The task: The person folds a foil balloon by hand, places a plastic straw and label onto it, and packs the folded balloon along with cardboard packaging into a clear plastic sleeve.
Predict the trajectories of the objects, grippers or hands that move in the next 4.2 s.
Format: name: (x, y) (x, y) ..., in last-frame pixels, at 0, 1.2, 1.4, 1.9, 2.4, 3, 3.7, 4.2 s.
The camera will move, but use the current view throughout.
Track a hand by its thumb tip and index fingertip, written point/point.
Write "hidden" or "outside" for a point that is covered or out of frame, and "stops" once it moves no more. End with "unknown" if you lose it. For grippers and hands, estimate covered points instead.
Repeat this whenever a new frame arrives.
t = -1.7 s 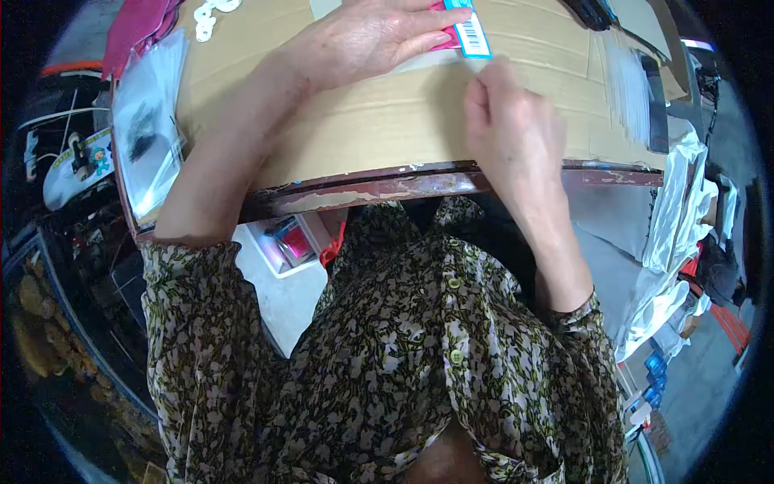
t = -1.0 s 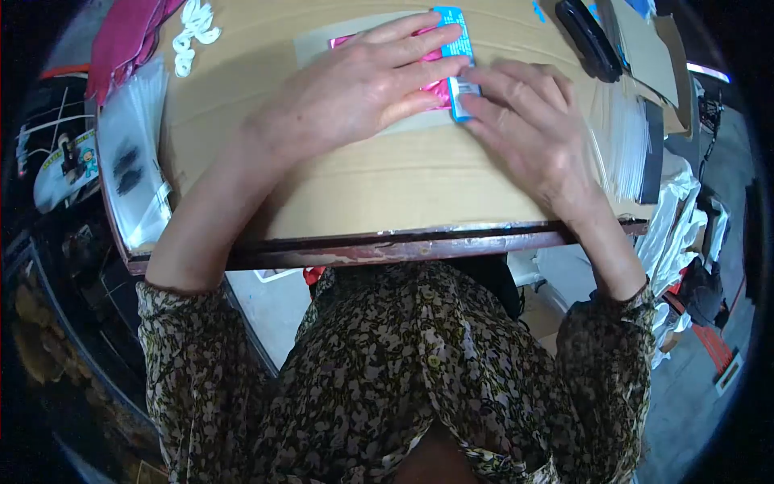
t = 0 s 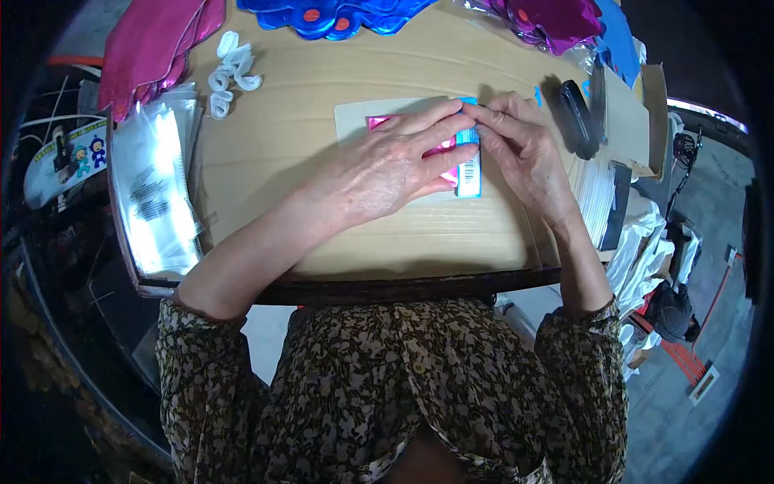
folded pink foil balloon: (417, 151) (419, 122) (412, 118) (415, 130) (420, 139) (495, 110) (512, 102) (538, 115)
cardboard backing card with blue flap: (409, 151) (409, 121) (406, 119) (412, 124) (414, 136) (465, 109) (480, 96) (523, 118)
small white ribbon bundle: (220, 79) (220, 79) (220, 79) (220, 79) (220, 79) (220, 79) (402, 131) hidden
left hand: (446, 186)/(467, 150) (440, 156)/(467, 73) (409, 131)/(365, 11) (373, 96)/(379, 80) (383, 109)/(389, 100) (181, 87)/(177, 81) (354, 137)/(351, 110) (490, 124)/(474, 101)
right hand: (479, 135)/(467, 107) (459, 123)/(459, 127) (463, 125)/(460, 126) (475, 143)/(470, 139) (476, 149)/(468, 137) (526, 148)/(521, 131) (534, 149)/(530, 123) (548, 152)/(543, 134)

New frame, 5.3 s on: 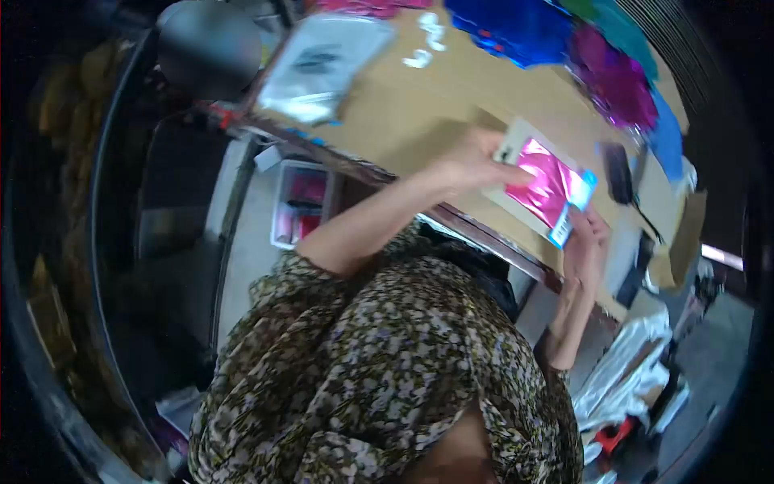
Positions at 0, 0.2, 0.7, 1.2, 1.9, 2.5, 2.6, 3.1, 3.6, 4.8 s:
folded pink foil balloon: (544, 181) (547, 176) (571, 176) (603, 192) (608, 221) (621, 217) (628, 218) (600, 199) (570, 186) (550, 198)
cardboard backing card with blue flap: (538, 180) (535, 175) (553, 172) (584, 185) (591, 217) (608, 200) (614, 203) (584, 189) (557, 184) (542, 196)
clear plastic sleeve: hidden hidden (330, 63) (405, 89) (466, 113) (478, 120) (480, 122) (478, 124) stops
left hand: (530, 180)/(525, 170) (488, 159)/(480, 155) (319, 82)/(311, 68) (421, 84)/(420, 73) (472, 142)/(490, 119) (499, 155)/(484, 128) (499, 152)/(484, 129) (500, 158)/(487, 140) (500, 156)/(489, 144) (495, 156)/(489, 147)
right hand: (572, 206)/(567, 189) (573, 204)/(570, 185) (588, 210)/(586, 189) (609, 227)/(610, 206) (610, 256)/(612, 235) (616, 249)/(616, 224) (621, 249)/(621, 227) (603, 235)/(604, 220) (589, 221)/(586, 206) (575, 223)/(573, 213)

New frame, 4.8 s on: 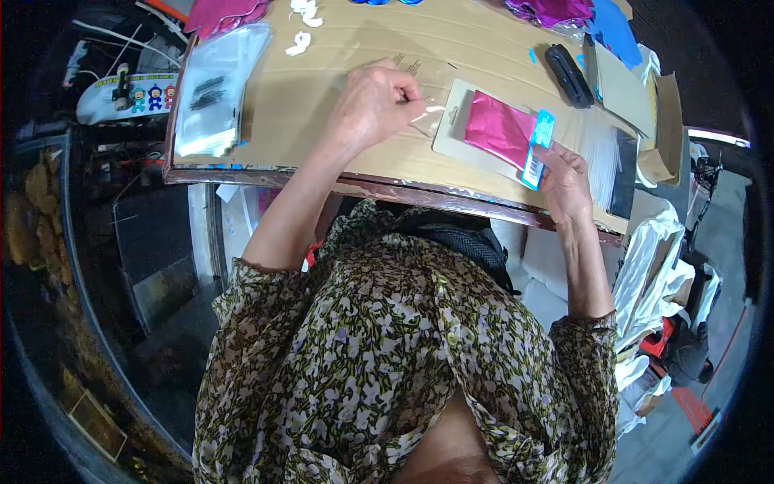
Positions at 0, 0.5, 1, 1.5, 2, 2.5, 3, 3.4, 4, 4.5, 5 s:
folded pink foil balloon: (499, 129) (499, 124) (494, 130) (488, 125) (475, 118) (478, 126) (466, 127) (470, 130) (461, 125) (440, 119) (432, 120)
cardboard backing card with blue flap: (490, 131) (492, 126) (491, 131) (487, 125) (473, 121) (475, 126) (466, 129) (468, 133) (459, 126) (436, 120) (429, 123)
clear plastic sleeve: (389, 90) (391, 92) (392, 90) (396, 90) (373, 93) (377, 95) (377, 95) (380, 96) (367, 99) (338, 103) (334, 109)
left hand: (420, 108)/(410, 101) (428, 112)/(418, 112) (429, 112)/(418, 112) (432, 111)/(424, 114) (430, 129)/(418, 119) (421, 122)/(410, 117) (413, 115)/(409, 112) (421, 127)/(409, 114) (415, 118)/(415, 117) (402, 117)/(401, 111) (394, 115)/(374, 99)
right hand: (536, 147)/(530, 138) (535, 142)/(528, 135) (534, 149)/(527, 139) (526, 140)/(518, 133) (514, 127)/(507, 121) (517, 141)/(509, 132) (505, 147)/(499, 139) (507, 148)/(500, 140) (497, 143)/(490, 135) (479, 130)/(470, 123) (473, 127)/(464, 125)

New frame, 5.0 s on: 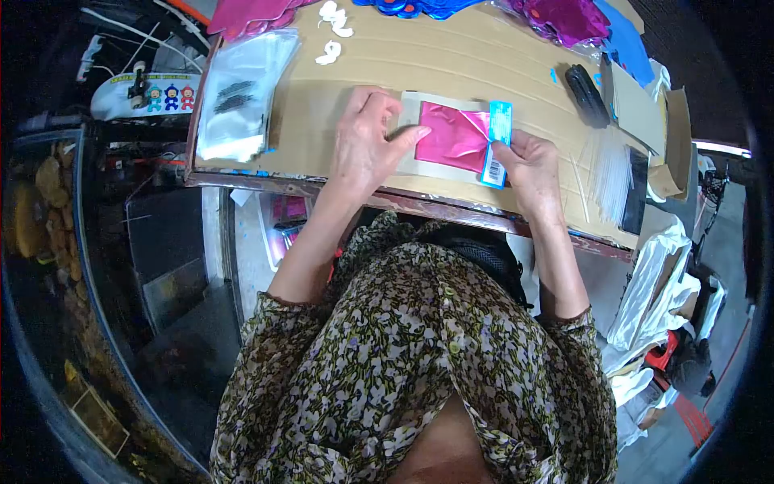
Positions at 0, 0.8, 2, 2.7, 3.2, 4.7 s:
folded pink foil balloon: (453, 136) (453, 143) (451, 144) (450, 143) (453, 142) (495, 81)
cardboard backing card with blue flap: (450, 138) (450, 146) (447, 146) (447, 144) (450, 143) (485, 75)
clear plastic sleeve: (359, 121) (362, 125) (359, 132) (364, 128) (374, 122) (450, 36)
left hand: (417, 129)/(398, 113) (412, 146)/(396, 132) (402, 137)/(401, 130) (406, 132)/(400, 130) (416, 115)/(410, 107) (468, 98)/(484, 110)
right hand: (493, 144)/(483, 141) (492, 155)/(483, 148) (489, 152)/(480, 148) (489, 152)/(480, 149) (489, 152)/(480, 148) (535, 128)/(530, 114)

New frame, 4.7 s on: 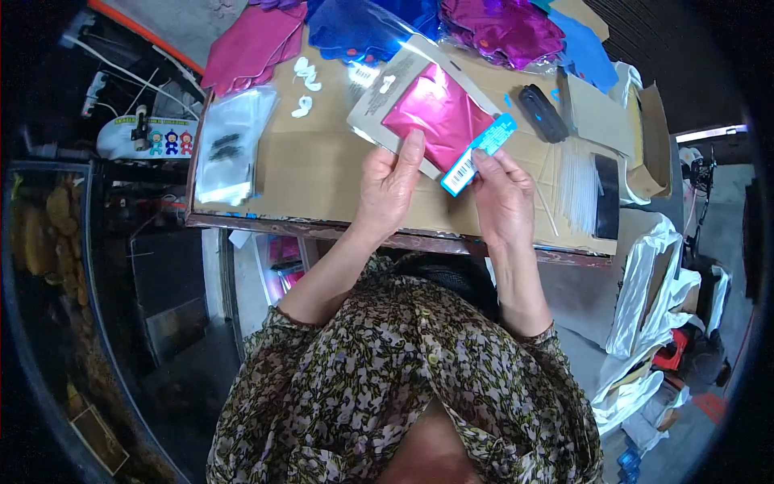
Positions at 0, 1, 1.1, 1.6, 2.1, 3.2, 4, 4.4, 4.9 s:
folded pink foil balloon: (437, 117) (421, 113) (420, 113) (406, 110) (412, 151) (433, 169) (422, 174) stops
cardboard backing card with blue flap: (427, 114) (414, 101) (412, 101) (398, 99) (407, 143) (425, 164) (417, 168) stops
clear plastic sleeve: (393, 85) (405, 89) (403, 87) (392, 89) (402, 132) (417, 149) (409, 155) stops
translucent plastic straw: (545, 207) (545, 207) (545, 207) (545, 207) (545, 207) (526, 192) (477, 189) (472, 192) (471, 193)
left hand: (413, 137)/(430, 145) (427, 171)/(432, 150) (426, 174)/(430, 157) (418, 172)/(430, 148) (413, 199)/(419, 189) (443, 208)/(440, 159) (435, 218)/(441, 173) (433, 224)/(449, 183) (437, 226)/(449, 185)
right hand: (478, 154)/(474, 142) (485, 142)/(484, 135) (485, 142)/(485, 138) (474, 142)/(473, 132) (456, 185)/(459, 178) (536, 211)/(537, 198) (496, 192)/(496, 179) (495, 191)/(494, 179) (491, 188)/(486, 178)

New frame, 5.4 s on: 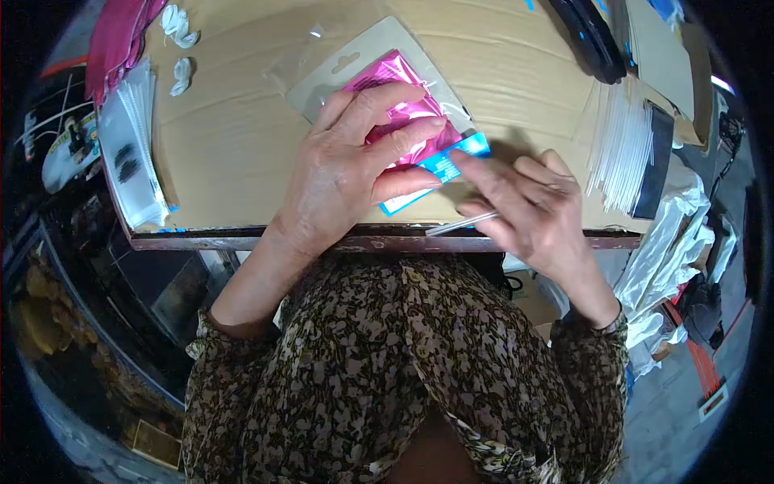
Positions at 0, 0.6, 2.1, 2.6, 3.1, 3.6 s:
folded pink foil balloon: (398, 111) (409, 101) (411, 74) (404, 75) (408, 55) (405, 66)
cardboard backing card with blue flap: (387, 106) (398, 98) (411, 80) (410, 80) (417, 59) (416, 70)
clear plastic sleeve: (373, 91) (384, 79) (397, 70) (391, 72) (395, 49) (396, 60)
translucent plastic straw: (464, 223) (536, 172) hidden hidden hidden hidden
left hand: (422, 180)/(440, 128) (435, 160)/(447, 111) (455, 94)/(448, 98) (471, 82)/(458, 75) (475, 84)/(467, 82) (473, 93)/(469, 89)
right hand: (476, 200)/(470, 153) (521, 165)/(539, 130) (500, 89)/(502, 111) (499, 80)/(506, 81) (502, 88)/(514, 90) (500, 89)/(519, 92)

